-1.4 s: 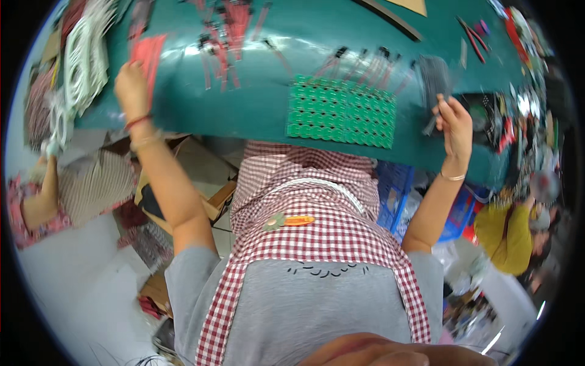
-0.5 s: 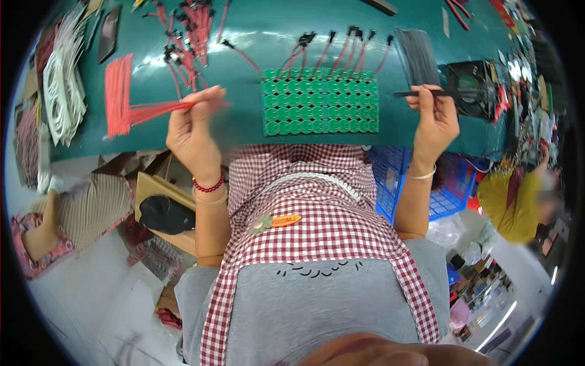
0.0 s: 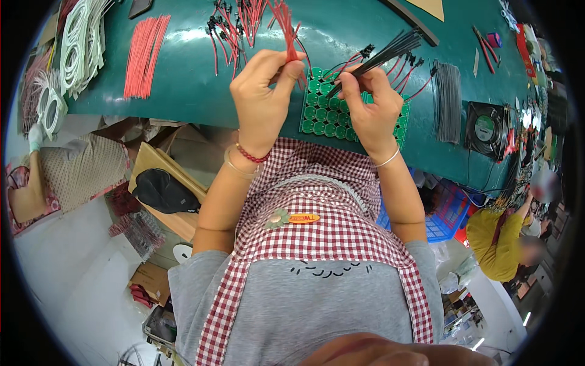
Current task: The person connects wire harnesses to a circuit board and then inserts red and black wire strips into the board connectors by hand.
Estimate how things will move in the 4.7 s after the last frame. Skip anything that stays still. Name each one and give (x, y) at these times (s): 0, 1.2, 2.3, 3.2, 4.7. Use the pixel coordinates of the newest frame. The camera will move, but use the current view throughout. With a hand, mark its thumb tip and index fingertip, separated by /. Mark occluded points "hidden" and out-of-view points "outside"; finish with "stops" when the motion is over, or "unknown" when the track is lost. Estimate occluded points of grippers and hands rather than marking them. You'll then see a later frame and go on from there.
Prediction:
bunch of red wires: (290, 41) (316, 42) (320, 41) (328, 41) (326, 43)
bunch of black wires: (373, 62) (351, 48) (372, 57) (367, 59) (384, 62)
left hand: (303, 62)/(298, 53) (317, 55)/(314, 47) (319, 56)/(317, 48) (326, 56)/(324, 50) (328, 60)/(322, 53)
right hand: (340, 77)/(348, 72) (338, 68)/(345, 58) (347, 69)/(357, 65) (345, 69)/(355, 66) (365, 70)/(371, 68)

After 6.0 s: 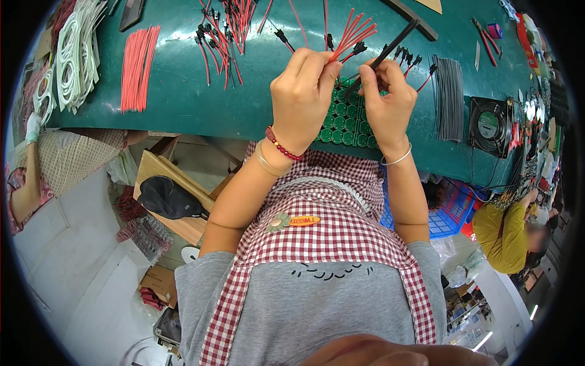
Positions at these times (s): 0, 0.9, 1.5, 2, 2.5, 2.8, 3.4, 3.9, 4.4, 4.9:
bunch of red wires: (336, 53) (337, 53) (341, 54) (326, 50) (317, 52) (335, 58) (290, 74) (295, 71) (298, 52) (320, 41)
bunch of black wires: (381, 57) (377, 57) (374, 56) (372, 57) (373, 53) (407, 75) (388, 68) (384, 64) (379, 65) (362, 51)
left hand: (337, 65)/(331, 60) (338, 64)/(331, 57) (340, 65)/(335, 58) (330, 66)/(325, 59) (325, 67)/(322, 64) (339, 71)/(339, 69) (301, 88)/(303, 87) (304, 85)/(306, 86) (305, 65)/(305, 63) (324, 51)/(325, 50)
right hand: (362, 69)/(367, 66) (359, 67)/(365, 66) (361, 78)/(366, 70) (378, 77)/(382, 78) (382, 68)/(386, 69) (402, 83)/(401, 84) (363, 74)/(368, 72) (360, 73)/(366, 70) (359, 72)/(364, 70) (355, 74)/(359, 62)

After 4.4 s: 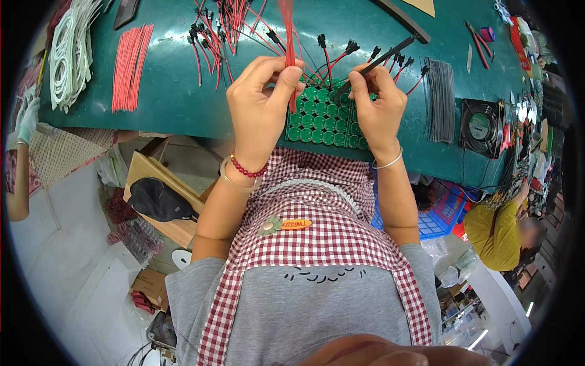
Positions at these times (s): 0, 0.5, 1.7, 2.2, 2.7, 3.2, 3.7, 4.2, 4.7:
bunch of red wires: (291, 53) (313, 43) (302, 40) (302, 43) (337, 66) (365, 97) (359, 100) (322, 59) (332, 57)
bunch of black wires: (371, 67) (355, 53) (328, 85) (376, 131) (400, 85) (396, 98) (404, 90) (395, 70) (372, 72)
left hand: (298, 66)/(298, 64) (317, 53)/(318, 51) (309, 51)/(308, 52) (310, 56)/(311, 55) (337, 82)/(336, 80) (354, 110)/(350, 101) (337, 113)/(336, 104) (331, 76)/(326, 70) (339, 71)/(332, 65)
right hand: (351, 74)/(356, 72) (347, 76)/(352, 64) (338, 106)/(344, 108) (376, 142)/(382, 140) (376, 95)/(373, 93) (371, 104)/(368, 104) (373, 106)/(372, 109) (370, 78)/(372, 82) (358, 80)/(366, 78)

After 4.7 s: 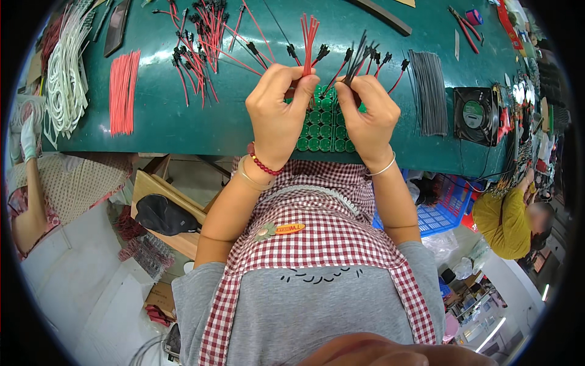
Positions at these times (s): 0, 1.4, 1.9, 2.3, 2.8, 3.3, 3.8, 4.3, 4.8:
bunch of red wires: (307, 64) (318, 56) (326, 55) (325, 53) (328, 50) (305, 61) (292, 58) (304, 61) (321, 64)
bunch of black wires: (351, 73) (373, 71) (384, 78) (385, 81) (389, 79) (379, 88) (363, 77) (378, 78) (377, 70)
left hand: (316, 77)/(309, 72) (318, 73)/(310, 69) (321, 72)/(312, 68) (317, 71)/(309, 68) (320, 68)/(313, 66) (311, 75)/(306, 73) (302, 75)/(297, 69) (312, 79)/(305, 80) (326, 78)/(316, 74)
right hand: (338, 84)/(345, 80) (352, 88)/(359, 86) (363, 92)/(369, 92) (365, 94)/(372, 96) (367, 94)/(372, 94) (361, 98)/(363, 94) (350, 96)/(353, 93) (356, 88)/(361, 91) (355, 84)/(361, 88)

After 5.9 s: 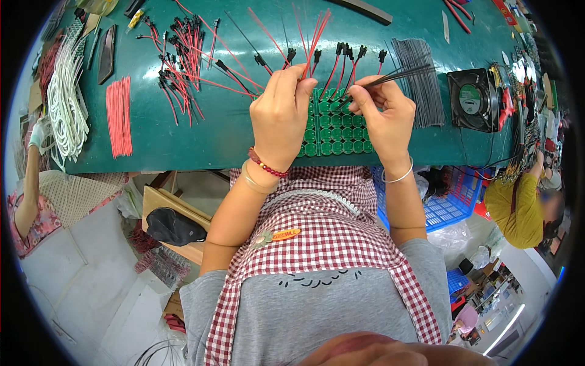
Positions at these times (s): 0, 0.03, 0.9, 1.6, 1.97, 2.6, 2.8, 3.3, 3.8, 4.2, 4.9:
bunch of red wires: (309, 57) (309, 57) (315, 67) (326, 63) (329, 62) (330, 66) (332, 65) (335, 65) (341, 63) stops
bunch of black wires: (377, 82) (377, 82) (367, 80) (352, 65) (366, 70) (370, 78) (368, 80) (357, 67) (383, 73) (393, 74) (399, 81)
left hand: (310, 78)/(299, 76) (310, 79)/(299, 76) (322, 82)/(309, 80) (326, 79)/(315, 76) (326, 79)/(318, 78) (335, 81)/(320, 78) (338, 80)/(323, 78) (342, 78)/(328, 76) (340, 75)/(331, 74) (340, 75)/(331, 74) (344, 78)/(334, 73)
right hand: (351, 89)/(355, 84) (352, 89)/(356, 85) (346, 85)/(356, 88) (340, 84)/(346, 76) (351, 90)/(353, 76) (352, 82)/(364, 86) (352, 83)/(362, 86) (347, 84)/(354, 76) (366, 89)/(371, 79) (373, 86)/(378, 82) (379, 86)/(386, 89)

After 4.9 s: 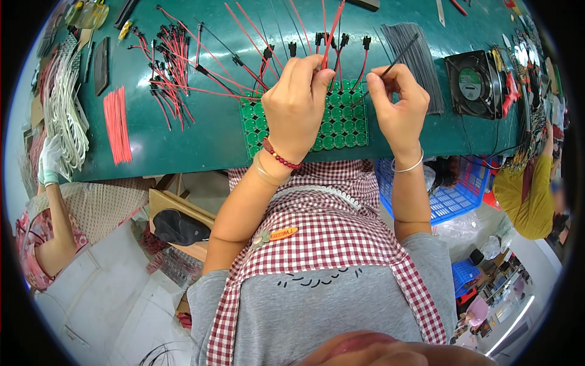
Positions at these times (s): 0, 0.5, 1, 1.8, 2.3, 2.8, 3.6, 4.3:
bunch of black wires: (389, 68) (378, 60) (375, 56) (371, 52) (371, 52) (372, 53) (378, 56) (356, 79)
right hand: (368, 74)/(376, 78) (363, 72)/(373, 76) (361, 71)/(372, 75) (360, 66)/(366, 65) (360, 69)/(367, 69) (361, 69)/(368, 70) (363, 70)/(372, 73) (351, 84)/(358, 83)

